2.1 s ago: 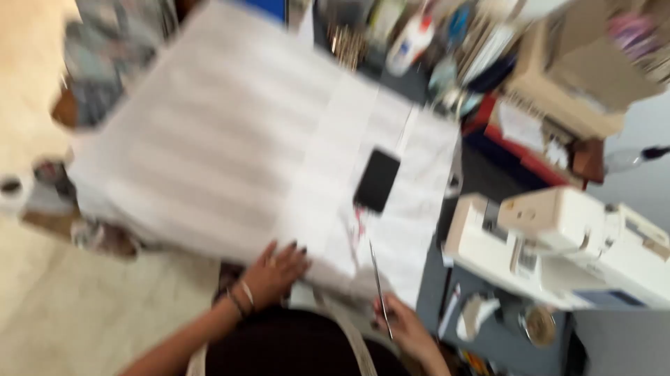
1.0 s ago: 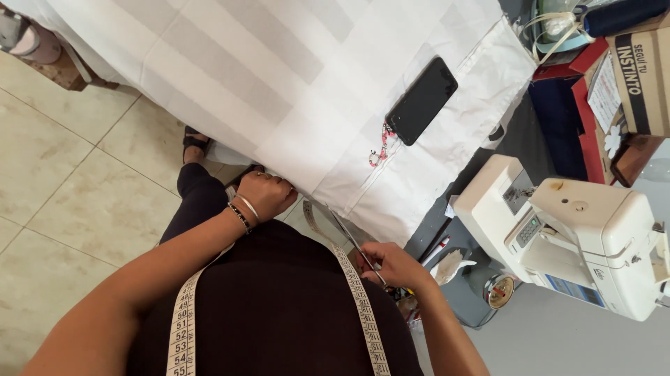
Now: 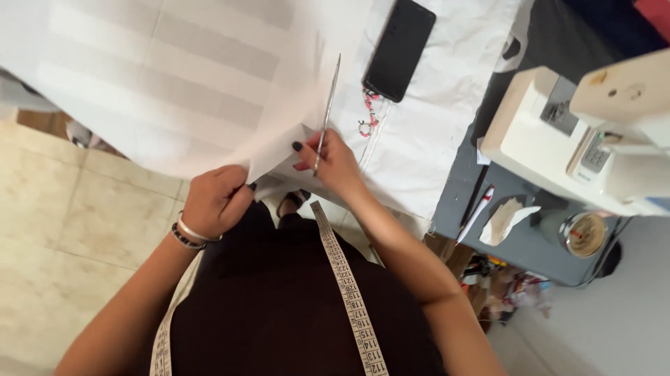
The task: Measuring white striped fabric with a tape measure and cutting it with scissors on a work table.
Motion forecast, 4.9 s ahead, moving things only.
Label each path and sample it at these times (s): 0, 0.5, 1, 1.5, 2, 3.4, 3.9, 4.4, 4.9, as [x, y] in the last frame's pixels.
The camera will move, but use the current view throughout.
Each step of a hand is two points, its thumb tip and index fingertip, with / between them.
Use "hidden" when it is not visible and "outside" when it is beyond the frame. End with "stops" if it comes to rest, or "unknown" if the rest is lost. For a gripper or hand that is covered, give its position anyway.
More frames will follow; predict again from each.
metal scissors: [327, 119] [353, 109] [356, 107] [349, 195] [349, 214] [358, 175] [307, 135] [277, 102] [284, 100]
sheer white fabric: [183, 68] [189, 52] [180, 55] [225, 93] [231, 96] [213, 21] [213, 21] outside outside
left hand: [248, 184]/[237, 198] [252, 198]/[240, 204] [293, 204]/[280, 205] [293, 200]/[282, 202] [295, 192]/[282, 196] [247, 181]/[241, 193] [19, 109]/[27, 108] [16, 48]/[26, 71] outside/[3, 58]
right hand: [293, 147]/[307, 147] [318, 126]/[326, 126] [328, 140]/[340, 138] [356, 237]/[358, 216] [358, 248]/[369, 232] [358, 212]/[359, 197] [283, 167]/[303, 140] [254, 121]/[290, 102] [263, 120]/[291, 99]

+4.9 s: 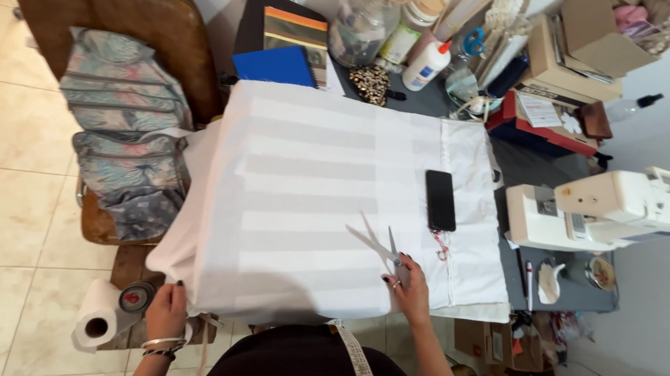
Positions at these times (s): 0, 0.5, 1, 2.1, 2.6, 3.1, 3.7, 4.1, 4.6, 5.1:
metal scissors: [397, 259] [393, 259] [401, 256] [419, 149] [430, 115] [418, 106] [422, 105] [424, 108] [388, 136] [390, 133]
left hand: [180, 285]/[181, 302] [176, 287]/[179, 311] [167, 275]/[164, 282] [257, 111]/[251, 94] [240, 88]/[232, 89] [238, 92]/[233, 88] [226, 91]/[220, 89] [240, 94]/[236, 76] [267, 159]/[249, 133] [256, 215]/[231, 186]
right hand: [387, 277]/[401, 257] [387, 278]/[401, 256] [397, 274]/[409, 259] [415, 160]/[421, 156] [418, 133]/[428, 129] [410, 126]/[418, 122] [414, 126]/[422, 121] [416, 124]/[424, 119] [381, 150]/[393, 140] [379, 148]/[392, 138]

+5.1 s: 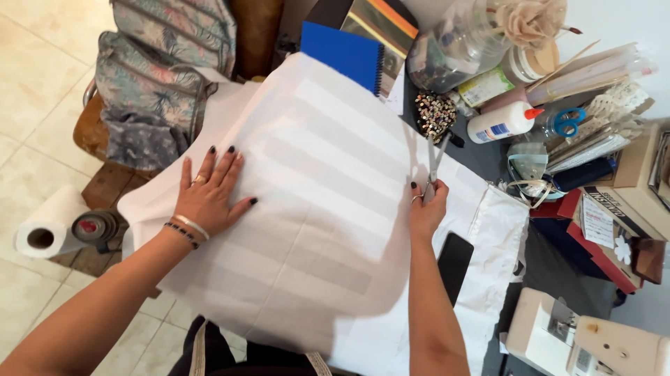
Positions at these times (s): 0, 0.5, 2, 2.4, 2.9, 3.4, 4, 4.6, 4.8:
metal scissors: [432, 175] [353, 256] [444, 368] [486, 373] [477, 362] [474, 368] stops
sheer white fabric: [304, 209] [306, 211] [291, 191] stops
left hand: [253, 200]/[241, 157] [291, 275]/[291, 232] [269, 316]/[284, 271] [354, 324]/[361, 279] [347, 314]/[356, 278] [345, 313]/[355, 277] [348, 313]/[356, 277] [355, 369]/[376, 353] outside/[365, 375]
right hand: [413, 186]/[432, 182] [333, 273]/[354, 263] [415, 373]/[429, 363] outside outside outside outside [434, 366]/[431, 358] [404, 362]/[400, 355]

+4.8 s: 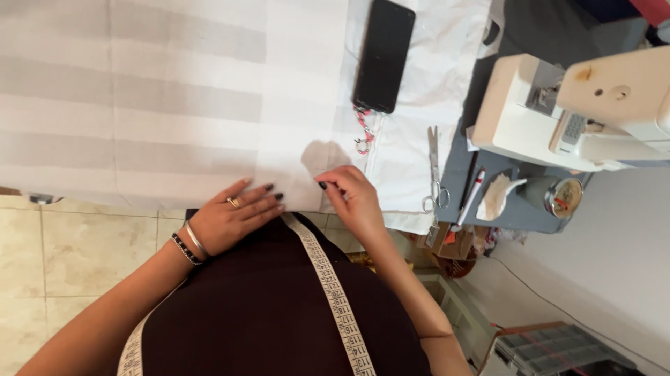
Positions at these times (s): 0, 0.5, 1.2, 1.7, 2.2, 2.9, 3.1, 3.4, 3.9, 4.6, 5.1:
sheer white fabric: [167, 94] [167, 94] [146, 90] [141, 101] [133, 125] [133, 125] [133, 125] [188, 164] [199, 196] [160, 194] [183, 175]
left hand: [265, 219]/[282, 208] [207, 202]/[209, 199] [166, 194]/[166, 193] [156, 231]/[148, 220] [164, 219]/[163, 215] [244, 228]/[246, 212] [251, 234]/[251, 212] [296, 251]/[295, 243] [201, 249]/[216, 223] [178, 255]/[185, 242] [213, 219]/[217, 198]
right hand: [326, 183]/[318, 177] [260, 182]/[257, 179] [259, 175]/[256, 173] [257, 175]/[254, 174] [286, 159]/[282, 157] [299, 219]/[311, 217] [288, 215]/[308, 226] [288, 239]/[295, 237] [282, 258]/[303, 257] [274, 222]/[299, 231] [290, 237]/[311, 242]

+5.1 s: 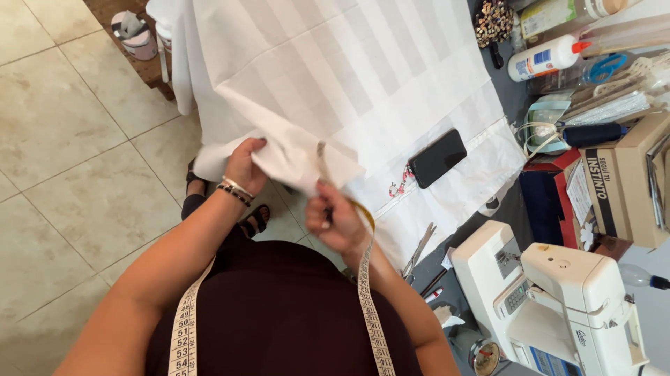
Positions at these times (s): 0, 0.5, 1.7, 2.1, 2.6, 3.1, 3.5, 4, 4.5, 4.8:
sheer white fabric: [319, 78] [316, 77] [307, 76] [312, 76] [306, 75] [309, 72] [313, 68] [321, 72] [329, 76] [338, 85]
left hand: [261, 137]/[267, 134] [236, 145]/[272, 148] [300, 148]/[293, 152] [290, 153]/[286, 152] [273, 165]/[272, 162] [267, 168]/[266, 171] [283, 169]/[273, 164] [277, 169]/[263, 170] [294, 165]/[275, 169] [292, 154]/[266, 159]
right hand: [316, 185]/[325, 202] [287, 227]/[305, 240] [286, 215]/[301, 226] [285, 216]/[300, 227] [288, 236]/[289, 230] [323, 179]/[317, 159] [301, 189]/[300, 166] [307, 215]/[302, 176] [321, 197]/[317, 187] [336, 170]/[334, 172]

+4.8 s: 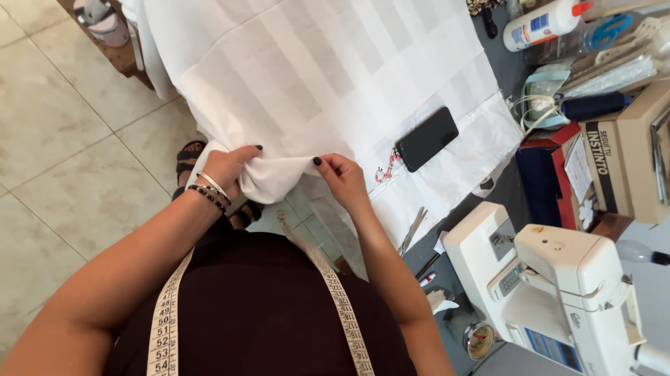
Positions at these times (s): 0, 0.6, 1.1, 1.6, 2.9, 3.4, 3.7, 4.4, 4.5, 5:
sheer white fabric: [309, 73] [314, 71] [312, 75] [307, 77] [311, 76] [312, 76] [313, 74] [305, 41] [313, 32] [315, 25]
left hand: [268, 149]/[243, 153] [273, 158]/[255, 161] [269, 176]/[256, 171] [281, 174]/[277, 166] [282, 183]/[278, 174] [283, 181]/[275, 174] [271, 175]/[262, 177] [258, 199]/[256, 196] [248, 184]/[246, 177] outside
right hand: [315, 163]/[314, 166] [317, 189]/[303, 167] [296, 190]/[293, 184] [295, 184]/[293, 178] [296, 180]/[294, 176] [291, 179]/[299, 172] [306, 187]/[316, 174] [316, 196]/[320, 178] [316, 198]/[320, 179] [317, 192]/[322, 180]

